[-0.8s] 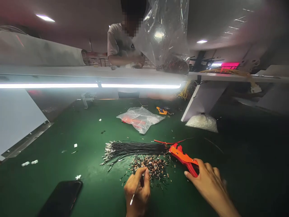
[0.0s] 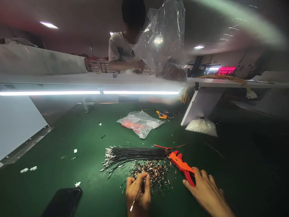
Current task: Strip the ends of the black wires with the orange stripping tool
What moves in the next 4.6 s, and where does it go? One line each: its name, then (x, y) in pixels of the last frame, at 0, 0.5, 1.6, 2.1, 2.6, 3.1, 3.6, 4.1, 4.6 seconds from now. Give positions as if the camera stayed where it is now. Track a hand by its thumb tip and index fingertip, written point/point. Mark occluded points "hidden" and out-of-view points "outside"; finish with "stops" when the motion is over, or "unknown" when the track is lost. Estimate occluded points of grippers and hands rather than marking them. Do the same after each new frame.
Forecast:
single black wire: (137, 194) (135, 192) (136, 177) (134, 181) (134, 179) (134, 178) (137, 170) stops
right hand: (189, 176)/(191, 172) (166, 166)/(164, 164) (156, 178)/(152, 183) (157, 176)/(153, 179) (158, 176)/(153, 178) (157, 176)/(153, 179) (159, 175)/(155, 178) (159, 176)/(156, 179) (159, 177)/(156, 180)

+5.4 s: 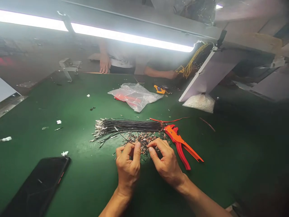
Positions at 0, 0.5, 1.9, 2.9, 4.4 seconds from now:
orange wire stripping tool: (179, 140) (179, 140) (167, 131) (158, 155) (171, 134)
single black wire: (128, 141) (129, 140) (114, 159) (112, 166) (132, 151)
left hand: (138, 144)/(141, 150) (139, 144)/(141, 151) (130, 144)/(133, 137) (123, 148)/(129, 137) (147, 148)/(150, 150)
right hand: (152, 148)/(149, 151) (153, 147)/(149, 150) (176, 157)/(161, 143) (170, 185)/(150, 168) (163, 152)/(159, 152)

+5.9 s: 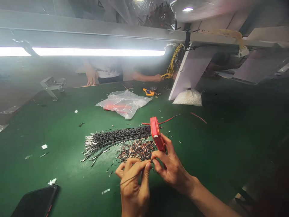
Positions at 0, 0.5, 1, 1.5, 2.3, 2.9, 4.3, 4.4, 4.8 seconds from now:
orange wire stripping tool: (158, 138) (157, 136) (158, 139) (153, 154) (147, 162) (150, 163) (151, 169) (152, 171) (154, 172)
single black wire: (128, 179) (137, 195) (108, 186) (107, 192) (104, 194) (107, 191) (88, 169) (91, 167) (98, 163)
left hand: (147, 165)/(152, 164) (148, 167)/(153, 169) (127, 160)/(130, 165) (126, 165)/(131, 173) (132, 165)/(137, 173) (133, 165)/(139, 173) (110, 157)/(117, 163) (112, 157)/(118, 162) (115, 157)/(120, 165)
right hand: (156, 159)/(151, 160) (155, 158)/(151, 160) (162, 163)/(159, 136) (159, 182)/(143, 164) (152, 193)/(143, 187) (151, 190)/(147, 185) (163, 208)/(150, 203) (165, 212)/(150, 205) (162, 210)/(149, 201)

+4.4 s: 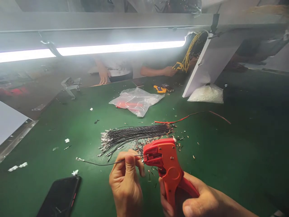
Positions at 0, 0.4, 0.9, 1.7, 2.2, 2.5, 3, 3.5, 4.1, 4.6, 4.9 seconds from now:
orange wire stripping tool: (173, 173) (174, 174) (175, 174) (174, 167) (167, 162) (173, 153) (189, 137) (179, 137) (173, 139) (172, 138) (182, 132)
single black wire: (112, 164) (117, 161) (118, 160) (117, 159) (109, 171) (106, 163) (143, 179) (143, 180) (154, 186) (156, 185) (152, 176)
left hand: (131, 156)/(137, 161) (134, 156)/(139, 164) (138, 157)/(141, 164) (139, 153)/(142, 164) (134, 154)/(141, 165) (127, 150)/(132, 161) (159, 163)/(164, 169) (160, 164)/(164, 169) (166, 163)/(170, 164) (159, 162)/(163, 170) (158, 162)/(161, 170)
right hand: outside/(172, 209) outside/(170, 204) outside/(174, 204) (181, 197)/(172, 190) (185, 187)/(161, 183) (196, 184)/(168, 169) (179, 151)/(182, 134) (181, 157)/(179, 147) (174, 158)/(167, 160) (174, 156)/(168, 159) (178, 146)/(171, 146)

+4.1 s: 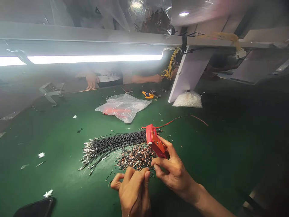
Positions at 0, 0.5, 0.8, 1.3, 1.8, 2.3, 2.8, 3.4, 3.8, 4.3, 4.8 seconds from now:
orange wire stripping tool: (157, 145) (156, 144) (165, 137) (156, 145) (153, 150) (152, 149) (157, 146) (167, 145) (162, 143) (158, 157) (152, 160)
single black wire: (137, 198) (139, 196) (135, 186) (135, 186) (132, 189) (133, 191) (122, 188) (124, 191) (123, 193) (108, 201) (113, 212)
left hand: (147, 171)/(153, 171) (142, 171)/(147, 178) (141, 170)/(145, 179) (142, 170)/(145, 171) (144, 171)/(147, 173) (142, 171)/(148, 173) (136, 169)/(139, 172) (137, 170)/(141, 174) (136, 171)/(140, 175) (123, 169)/(126, 172) (124, 172)/(129, 180)
right hand: (157, 165)/(151, 167) (158, 162)/(152, 165) (162, 152)/(155, 152) (153, 162)/(146, 161) (153, 166)/(147, 170) (154, 164)/(148, 169) (163, 164)/(153, 168) (175, 168)/(171, 152) (172, 166)/(158, 143) (171, 184)/(151, 170) (158, 194)/(142, 178)

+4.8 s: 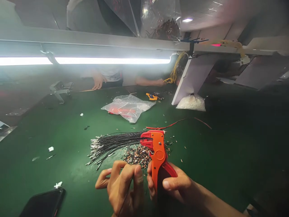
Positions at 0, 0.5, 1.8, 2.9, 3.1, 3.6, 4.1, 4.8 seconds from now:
orange wire stripping tool: (159, 156) (155, 162) (156, 167) (155, 168) (156, 169) (156, 167) (164, 147) (170, 147)
single black wire: (125, 200) (125, 200) (135, 198) (141, 199) (139, 198) (137, 200) (142, 194) (146, 194)
left hand: (134, 166)/(138, 173) (136, 168)/(142, 178) (138, 167)/(143, 179) (143, 168)/(149, 180) (143, 168)/(150, 180) (142, 171)/(148, 184) (150, 170)/(156, 181) (153, 168)/(157, 179)
right hand: (166, 187)/(150, 173) (162, 197)/(149, 185) (162, 207)/(147, 190) (159, 189)/(155, 192) (159, 186)/(156, 198) (160, 183)/(162, 194) (161, 167)/(157, 163) (159, 164)/(158, 157)

